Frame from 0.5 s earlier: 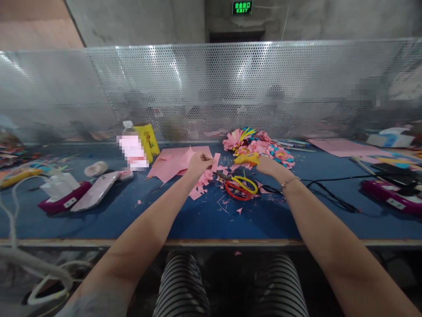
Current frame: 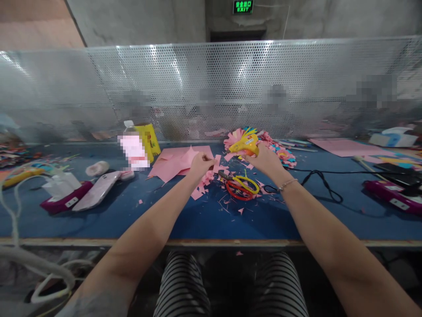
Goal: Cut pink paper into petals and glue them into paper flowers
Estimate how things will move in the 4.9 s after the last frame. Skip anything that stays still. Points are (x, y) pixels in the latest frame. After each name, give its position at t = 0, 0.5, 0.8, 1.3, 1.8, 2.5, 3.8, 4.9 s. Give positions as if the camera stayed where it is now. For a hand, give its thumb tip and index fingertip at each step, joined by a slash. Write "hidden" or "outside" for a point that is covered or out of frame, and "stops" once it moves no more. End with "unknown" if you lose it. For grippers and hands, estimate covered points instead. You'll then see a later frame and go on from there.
yellow hot glue gun: (245, 144) (244, 144) (244, 145) (243, 144) (244, 144) (245, 147) (262, 174) (262, 174)
small pink paper strip: (217, 162) (219, 163) (220, 163) (219, 163) (219, 163) (216, 158) (224, 159) (225, 155)
right hand: (243, 156)/(254, 150) (248, 155)/(252, 147) (247, 154)/(252, 149) (248, 155)/(250, 150) (247, 154)/(250, 149) (248, 156)/(252, 150) (227, 162)/(227, 162) (225, 158)/(230, 161)

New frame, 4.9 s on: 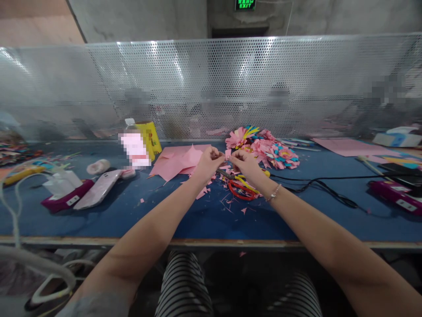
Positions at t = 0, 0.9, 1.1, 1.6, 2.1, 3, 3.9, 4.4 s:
yellow hot glue gun: (266, 173) (266, 173) (266, 173) (266, 173) (266, 173) hidden (245, 164) (253, 140)
left hand: (226, 158)/(217, 156) (228, 158)/(224, 159) (230, 160)/(225, 160) (229, 162)/(226, 161) (233, 163)/(226, 161) (229, 161)/(225, 161) (225, 159)/(220, 160) (224, 159)/(219, 160)
right hand: (228, 157)/(233, 160) (229, 156)/(232, 160) (229, 156)/(232, 158) (229, 155)/(231, 158) (231, 154)/(233, 158) (229, 161)/(233, 159) (250, 169)/(244, 168) (247, 151)/(256, 142)

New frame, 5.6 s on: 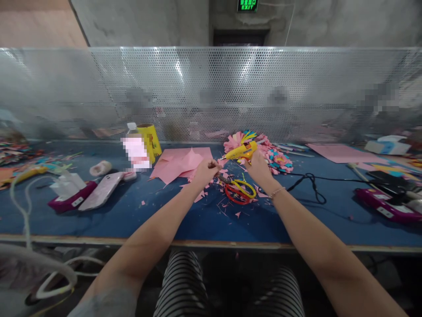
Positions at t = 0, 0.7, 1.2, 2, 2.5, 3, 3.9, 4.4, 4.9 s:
yellow hot glue gun: (242, 152) (242, 165) (240, 158) stops
small pink paper strip: (221, 164) (213, 162) (223, 164) (231, 164) (233, 163) (236, 160) (235, 160) (242, 153) (242, 155)
pink paper flower: hidden (206, 183) (205, 181) (205, 178) (207, 159) (215, 164) (213, 163) (220, 163) (224, 176)
left hand: (222, 167)/(217, 168) (216, 164)/(211, 166) (224, 168)/(220, 171) (197, 180)/(197, 176) (205, 163)/(201, 159) (215, 165)/(207, 162) (210, 164)/(210, 160) (213, 163)/(216, 156) (222, 174)/(222, 162)
right hand: (246, 160)/(247, 154) (245, 172)/(248, 166) (226, 167)/(228, 167) (231, 166)/(234, 168) (233, 164)/(237, 165) (237, 162)/(240, 160) (236, 162)/(239, 160) (243, 156)/(247, 155) (243, 155)/(245, 154)

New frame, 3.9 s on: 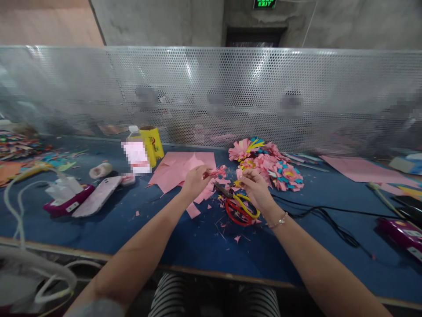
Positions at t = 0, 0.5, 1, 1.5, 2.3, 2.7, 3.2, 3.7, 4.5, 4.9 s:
small pink paper strip: (239, 174) (248, 168) (247, 170) (248, 170) (232, 183) hidden hidden hidden hidden hidden
pink paper flower: (215, 175) (221, 177) (226, 191) (222, 188) (228, 190) (228, 188) (229, 189) (229, 189) (229, 179) (226, 183)
left hand: (212, 175)/(212, 170) (214, 175)/(218, 167) (223, 188)/(225, 175) (221, 183)/(215, 171) (225, 193)/(229, 185) (226, 188)/(225, 177) (226, 186)/(225, 175) (227, 187)/(227, 184) (224, 179)/(217, 177) (220, 172)/(217, 176)
right hand: (240, 177)/(244, 175) (248, 172)/(253, 170) (248, 171)/(250, 169) (250, 170)/(253, 168) (238, 183)/(231, 182) (234, 184)/(229, 180) (237, 181)/(229, 179) (236, 183)/(230, 182) (234, 179)/(236, 177) (233, 181)/(235, 180)

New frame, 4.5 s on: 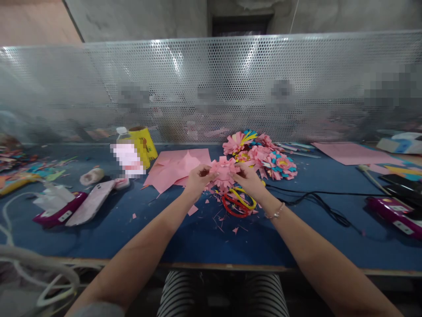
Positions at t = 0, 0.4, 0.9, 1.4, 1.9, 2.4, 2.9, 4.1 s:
pink paper flower: (223, 173) (221, 178) (222, 177) (221, 178) (233, 178) (233, 176) (228, 179) (229, 177)
left hand: (219, 174)/(212, 173) (213, 168)/(211, 172) (219, 174)/(215, 171) (218, 173)/(214, 170) (214, 170)/(210, 169) (216, 172)/(214, 173) (220, 175)/(219, 178) (219, 175)/(215, 183)
right hand: (229, 174)/(231, 171) (228, 176)/(230, 174) (229, 175)/(230, 175) (228, 176)/(230, 175) (234, 173)/(238, 172) stops

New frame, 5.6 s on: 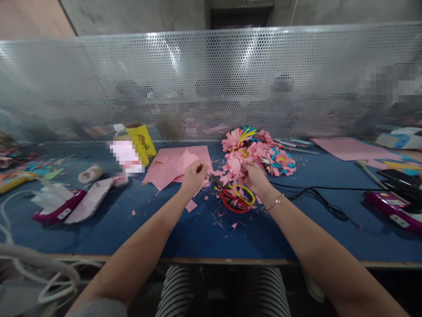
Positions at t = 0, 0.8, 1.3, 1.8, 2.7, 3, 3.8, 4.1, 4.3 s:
pink paper flower: (235, 166) (229, 163) (226, 161) (225, 162) (236, 150) (238, 148) (224, 168) (221, 172) (221, 171)
left hand: (208, 166)/(207, 172) (222, 179)/(217, 176) (218, 176)/(216, 172) (217, 175)/(215, 172) (216, 177)/(216, 181) (207, 178)/(206, 181) (206, 167)/(205, 172) (210, 165)/(209, 171) (216, 171)/(211, 174)

